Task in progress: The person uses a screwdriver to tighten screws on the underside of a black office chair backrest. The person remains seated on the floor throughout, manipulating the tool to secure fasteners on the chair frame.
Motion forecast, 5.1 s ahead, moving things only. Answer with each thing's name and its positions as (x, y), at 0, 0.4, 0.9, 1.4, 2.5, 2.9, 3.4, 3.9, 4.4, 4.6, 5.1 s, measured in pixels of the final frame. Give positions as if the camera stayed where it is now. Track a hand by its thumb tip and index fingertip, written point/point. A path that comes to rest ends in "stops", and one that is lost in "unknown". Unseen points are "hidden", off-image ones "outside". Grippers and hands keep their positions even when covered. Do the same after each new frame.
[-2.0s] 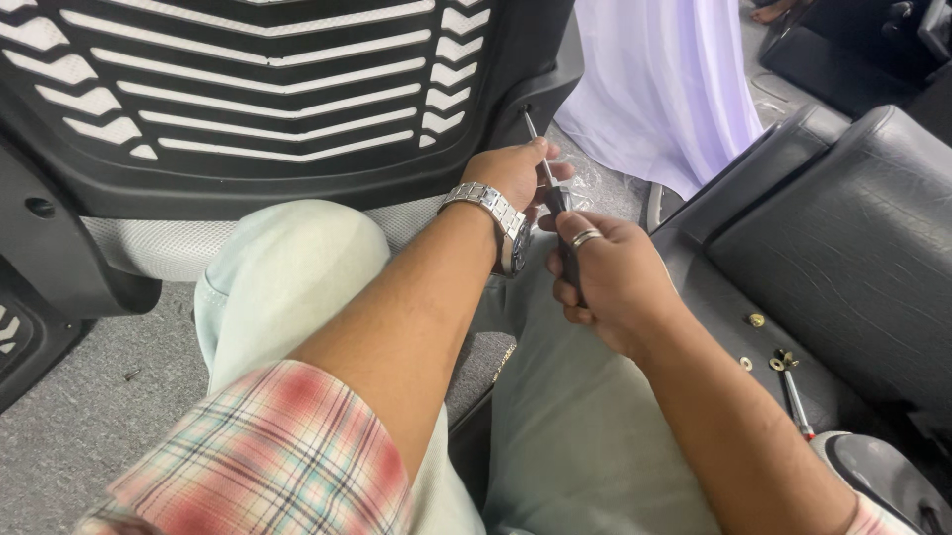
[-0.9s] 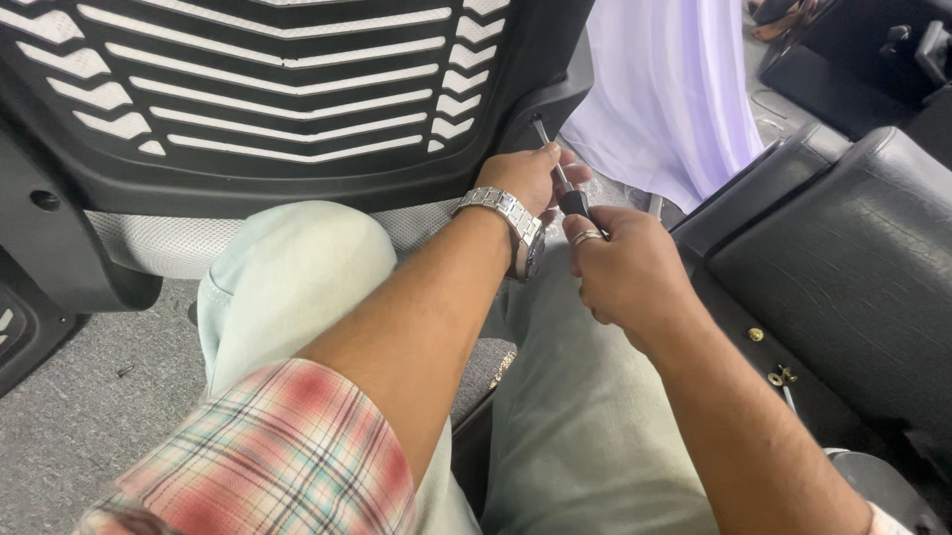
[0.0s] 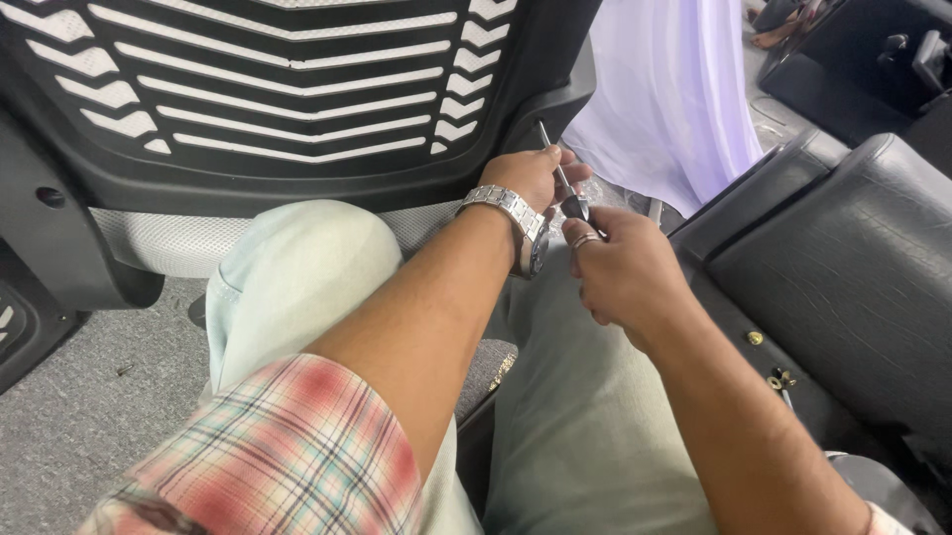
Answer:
right hand: (570, 226)/(566, 252) (602, 212)/(578, 222) (566, 221)/(554, 245) (586, 228)/(562, 242) (574, 227)/(575, 256) (598, 215)/(569, 224) (583, 226)/(564, 230) (610, 212)/(581, 224) (576, 221)/(559, 224) (568, 221)/(552, 227) (612, 219)/(585, 232)

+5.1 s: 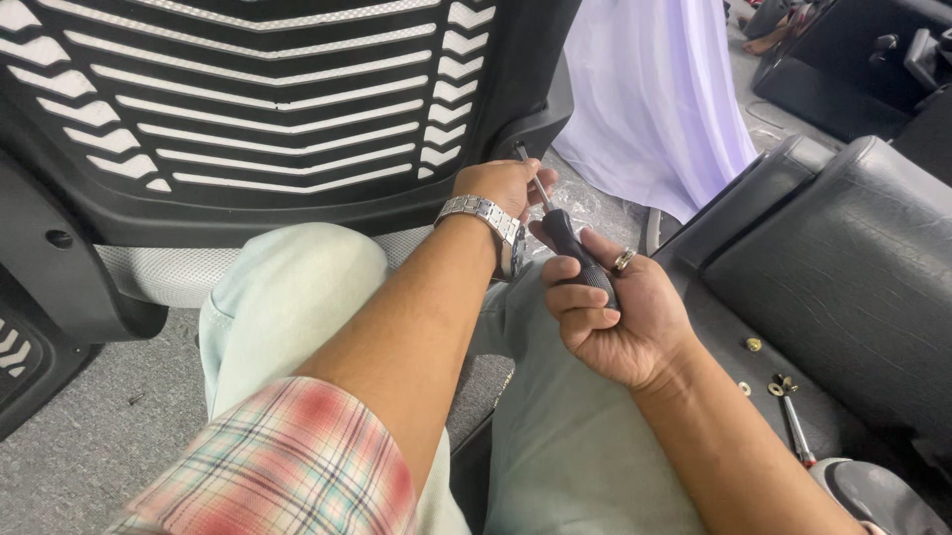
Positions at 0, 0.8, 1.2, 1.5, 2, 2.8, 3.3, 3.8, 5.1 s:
right hand: (591, 233)/(564, 247) (561, 245)/(559, 218) (580, 231)/(557, 239) (565, 247)/(571, 266) (585, 232)/(571, 243) (586, 237)/(544, 244) (563, 242)/(551, 248) (583, 221)/(554, 236) (578, 227)/(548, 238)

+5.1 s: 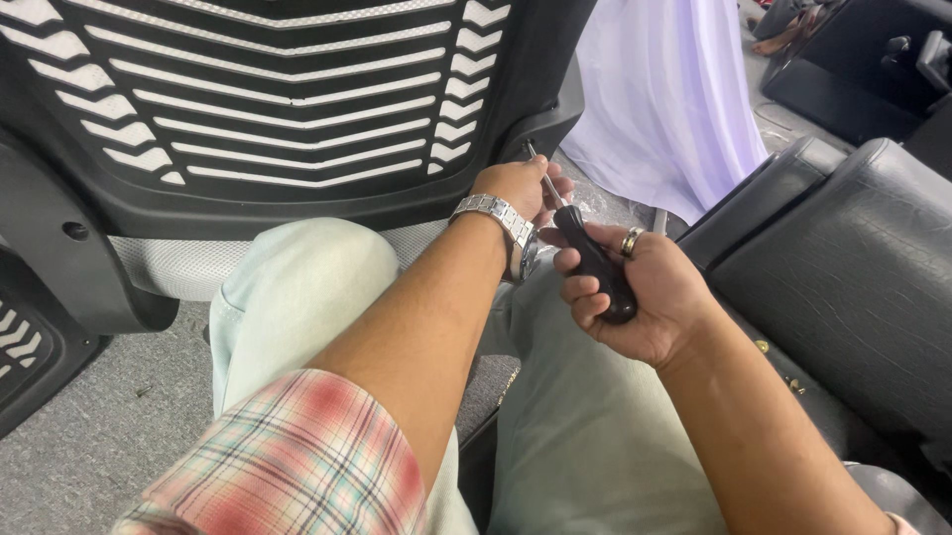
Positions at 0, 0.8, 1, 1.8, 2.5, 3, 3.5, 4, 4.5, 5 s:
right hand: (592, 225)/(561, 235) (592, 235)/(569, 241) (585, 233)/(566, 243) (590, 244)/(562, 240) (586, 226)/(565, 239) (567, 232)/(554, 245) (590, 231)/(563, 236) (569, 242)/(563, 231) (590, 234)/(558, 241) (589, 238)/(551, 239)

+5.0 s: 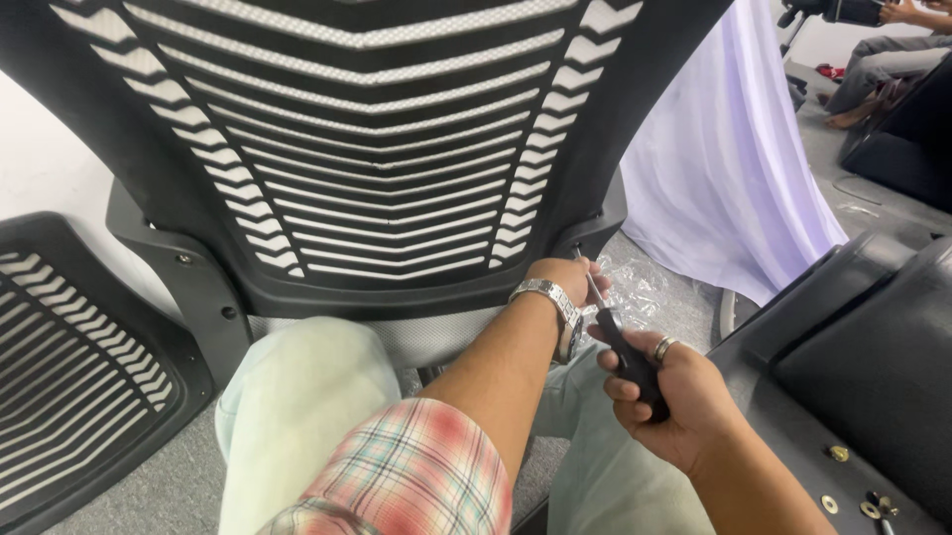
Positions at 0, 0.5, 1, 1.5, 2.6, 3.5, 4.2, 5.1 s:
left hand: (585, 260)/(600, 273) (582, 267)/(595, 279) (584, 268)/(596, 278) (585, 271)/(597, 278) (583, 269)/(594, 278) (587, 267)/(600, 277) (594, 277)/(605, 292) (597, 272)/(611, 286)
right hand: (631, 332)/(596, 331) (624, 339)/(596, 341) (624, 341)/(591, 342) (626, 340)/(597, 340) (636, 335)/(618, 344) (625, 340)/(611, 347) (650, 339)/(621, 350) (650, 338)/(624, 343)

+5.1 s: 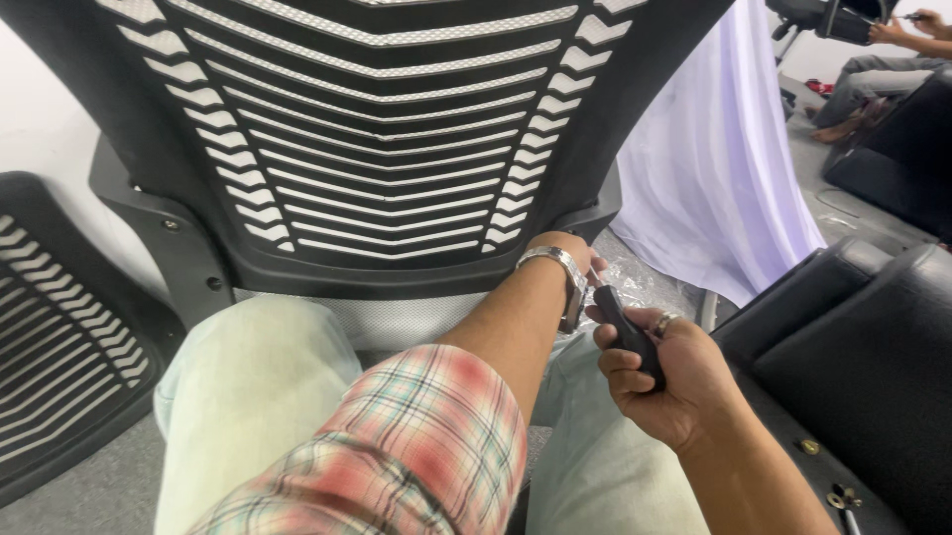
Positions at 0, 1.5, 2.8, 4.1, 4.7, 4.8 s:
left hand: (585, 250)/(598, 265) (569, 243)/(584, 248) (576, 241)/(593, 254) (573, 241)/(587, 244) stops
right hand: (635, 314)/(609, 318) (635, 307)/(610, 320) (628, 319)/(609, 326) (601, 318)/(597, 306) (608, 317)/(607, 307) (595, 320)/(590, 317)

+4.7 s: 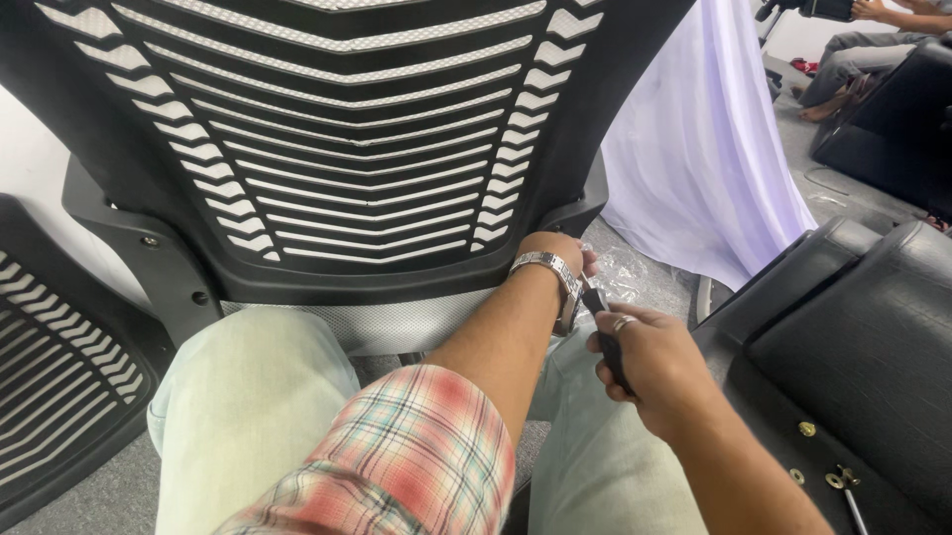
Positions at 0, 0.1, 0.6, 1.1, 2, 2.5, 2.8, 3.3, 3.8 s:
right hand: (607, 316)/(606, 305) (594, 319)/(589, 316) (620, 313)/(603, 324) (619, 314)/(607, 328) (633, 305)/(612, 319) (599, 318)/(597, 306) (626, 313)/(589, 320) (591, 323)/(586, 309) (621, 316)/(603, 320)

